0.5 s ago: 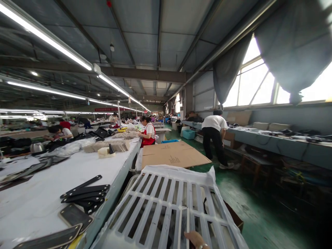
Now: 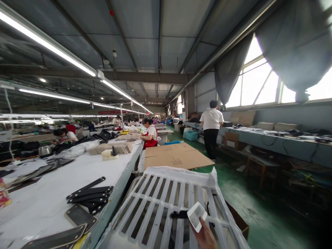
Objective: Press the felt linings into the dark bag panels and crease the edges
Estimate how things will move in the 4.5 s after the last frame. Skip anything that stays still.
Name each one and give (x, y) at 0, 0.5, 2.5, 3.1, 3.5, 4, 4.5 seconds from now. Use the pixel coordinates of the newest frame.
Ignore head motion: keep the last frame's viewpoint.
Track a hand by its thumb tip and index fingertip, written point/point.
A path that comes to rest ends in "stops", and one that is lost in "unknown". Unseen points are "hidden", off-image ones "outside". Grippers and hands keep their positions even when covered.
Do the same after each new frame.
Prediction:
grey felt lining panel with cream border: (197, 216) outside outside outside outside outside outside
right hand: (198, 217)/(196, 216) outside outside outside outside outside outside

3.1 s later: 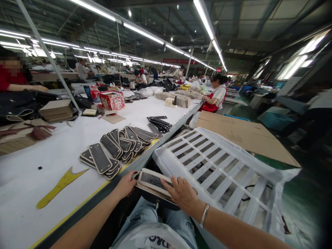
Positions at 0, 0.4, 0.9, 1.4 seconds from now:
left hand: (136, 181)/(139, 173) (135, 179)/(138, 169) (135, 181)/(141, 180) (154, 189)/(156, 179)
right hand: (173, 191)/(161, 181) (171, 204)/(161, 182) (170, 202)/(160, 182) (167, 202)/(159, 181)

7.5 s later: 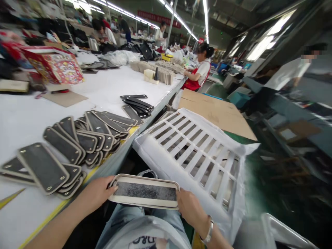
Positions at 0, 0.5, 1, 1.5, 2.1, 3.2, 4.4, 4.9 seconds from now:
dark bag body with beige trim: (145, 196) (149, 195) (151, 196) (151, 195) (151, 196) (150, 196) (147, 204) (147, 210)
left hand: (118, 187)/(117, 186) (116, 188)/(115, 191) (116, 189)/(114, 192) (117, 186)/(116, 194) (115, 186)/(111, 199) (119, 183)/(109, 188) (122, 184)/(109, 187) (122, 189)/(110, 192)

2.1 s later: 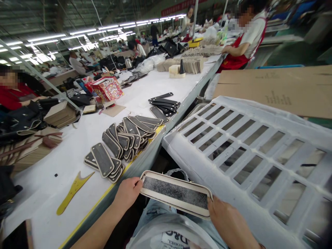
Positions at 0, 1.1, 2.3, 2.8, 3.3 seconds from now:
dark bag body with beige trim: (175, 196) (174, 196) (169, 203) (169, 209) (170, 201)
grey felt lining panel with cream border: (175, 193) (174, 193) (170, 191) (170, 195) (168, 194)
left hand: (141, 180)/(138, 190) (144, 178)/(137, 181) (145, 179)/(137, 180) (145, 183)/(137, 184) (196, 233)/(204, 213)

